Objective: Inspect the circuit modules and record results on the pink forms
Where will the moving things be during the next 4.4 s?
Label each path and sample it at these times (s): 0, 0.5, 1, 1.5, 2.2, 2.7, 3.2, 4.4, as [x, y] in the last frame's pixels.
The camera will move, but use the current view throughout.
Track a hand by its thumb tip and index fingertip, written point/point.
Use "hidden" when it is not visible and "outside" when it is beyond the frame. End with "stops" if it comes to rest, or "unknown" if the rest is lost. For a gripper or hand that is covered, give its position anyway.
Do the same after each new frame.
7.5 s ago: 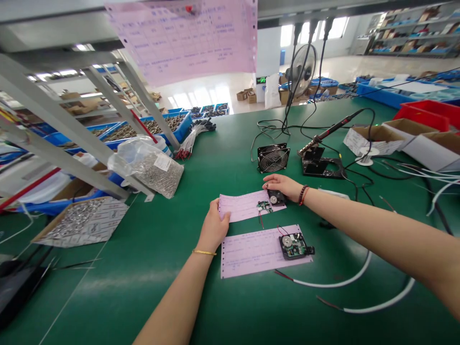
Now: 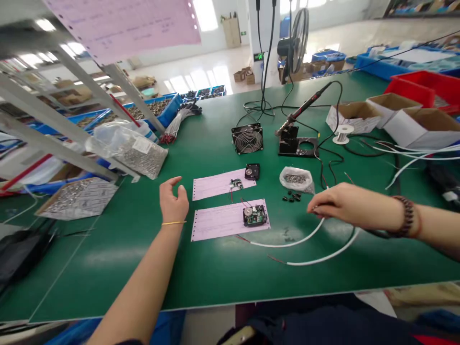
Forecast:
small green circuit board with wires: [236, 184] [236, 184] [236, 184] [236, 184] [236, 183] [269, 192] [275, 194] [272, 198]
left hand: [184, 185]/[184, 180] [240, 222]/[242, 209] [237, 219]/[241, 212] [236, 206]/[238, 201] [236, 180]/[232, 178] [265, 195]/[266, 185] [272, 199]/[273, 190] [268, 201]/[270, 192]
right hand: [314, 206]/[310, 213] [296, 223]/[286, 222] [299, 212]/[291, 215] [288, 218]/[289, 215] [285, 203]/[286, 204] [282, 196]/[281, 195] [280, 193]/[279, 192] [281, 197]/[278, 197]

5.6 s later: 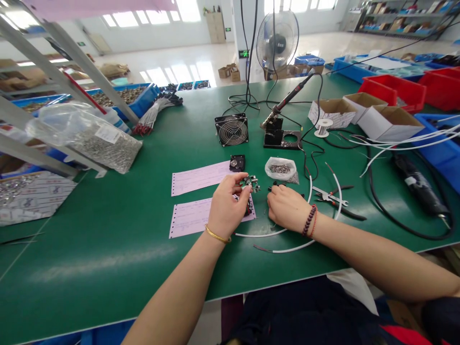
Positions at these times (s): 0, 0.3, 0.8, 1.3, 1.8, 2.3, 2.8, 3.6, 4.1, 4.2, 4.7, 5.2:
small green circuit board with wires: [251, 183] [250, 182] [252, 185] [256, 187] [256, 189] [247, 182] [253, 186] [256, 190] [259, 191] [259, 190] [261, 191] [249, 184]
left hand: [248, 187]/[248, 177] [248, 187]/[248, 176] [249, 189]/[249, 178] [252, 192]/[255, 180] [255, 196]/[260, 184] [243, 188]/[244, 176] [250, 191]/[251, 179] [254, 195]/[259, 183] [258, 198]/[263, 186] [257, 197]/[262, 185] [258, 197]/[260, 185] [248, 188]/[246, 178]
right hand: [271, 207]/[272, 205] [267, 212]/[264, 208] [270, 198]/[265, 198] [266, 189]/[265, 190] [263, 191]/[264, 189] [273, 226]/[271, 224] [267, 192]/[268, 193] [266, 193]/[262, 190] [268, 192]/[264, 193] [267, 191]/[263, 191] [272, 190]/[268, 192] [274, 207]/[269, 202]

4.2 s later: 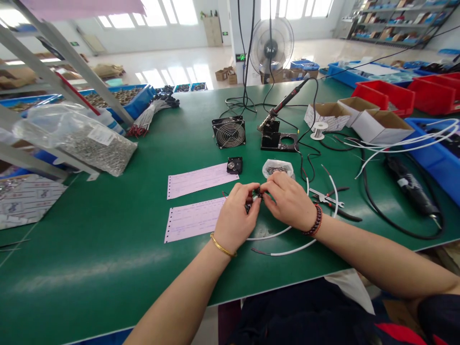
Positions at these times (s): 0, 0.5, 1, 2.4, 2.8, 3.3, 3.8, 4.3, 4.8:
pink paper form: [199, 218] [199, 218] [199, 218] [199, 218] [178, 237] [208, 242] stops
small green circuit board with wires: [257, 193] [259, 193] [247, 187] [234, 178] [231, 174] [231, 174] [228, 178] [229, 188] [227, 187]
black module with motor and circuit board: [244, 210] [244, 210] [244, 210] [244, 210] [234, 212] [233, 215] [229, 219] stops
left hand: [255, 199]/[260, 188] [256, 199]/[257, 188] [246, 190]/[244, 180] [232, 183]/[229, 171] [229, 182]/[227, 170] [228, 182]/[226, 169] [226, 181]/[225, 170] [224, 191]/[227, 181] [221, 189]/[224, 181]
right hand: [265, 193]/[261, 194] [270, 192]/[266, 194] [272, 209]/[267, 204] [248, 196]/[249, 192] [243, 195]/[246, 198] [237, 200]/[236, 198] [256, 210]/[256, 211] [262, 217]/[250, 218] [235, 207]/[231, 207]

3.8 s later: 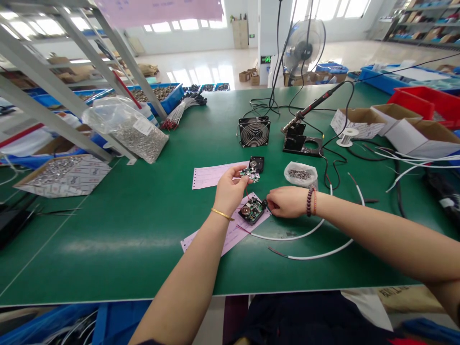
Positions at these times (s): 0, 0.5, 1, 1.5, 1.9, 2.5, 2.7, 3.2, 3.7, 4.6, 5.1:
small green circuit board with wires: [250, 174] [249, 183] [246, 179] [245, 178] [245, 179] [245, 177] [241, 175] [256, 175] [255, 174] [259, 176] [270, 180]
left hand: [248, 177]/[247, 167] [245, 186]/[248, 178] [241, 184]/[244, 177] [242, 185]/[245, 178] [243, 185]/[246, 177] [242, 183]/[244, 176] [240, 179]/[240, 172] [254, 184]/[255, 172] [251, 181]/[252, 171] [255, 182]/[257, 172] [264, 189]/[269, 177]
right hand: [273, 209]/[273, 211] [280, 217]/[266, 216] [253, 203]/[248, 204] [258, 214]/[248, 212] [256, 210]/[247, 216] [258, 206]/[259, 210] [268, 200]/[268, 204] [286, 198]/[282, 196] [281, 205]/[282, 204] [304, 219]/[302, 219] [270, 191]/[278, 186]

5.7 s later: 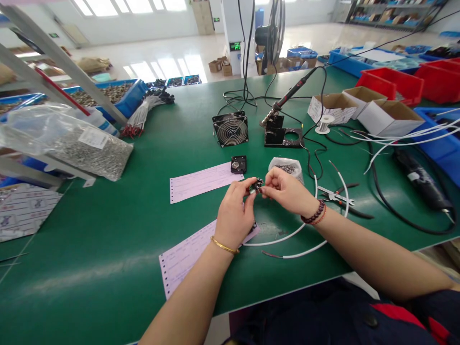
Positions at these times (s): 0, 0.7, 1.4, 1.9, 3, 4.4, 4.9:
pink paper form: [203, 181] [203, 181] [193, 200] [200, 192] [227, 167] stops
small green circuit board with wires: [256, 186] [257, 184] [234, 162] [233, 163] [233, 158] stops
left hand: [252, 194]/[257, 182] [245, 188]/[242, 176] [220, 179]/[217, 171] [227, 187]/[220, 182] [220, 178]/[218, 171] unknown
right hand: [258, 191]/[267, 185] [264, 180]/[258, 179] [240, 156]/[238, 157] [236, 155]/[232, 157] [275, 213]/[266, 216] [318, 154]/[324, 159] unknown

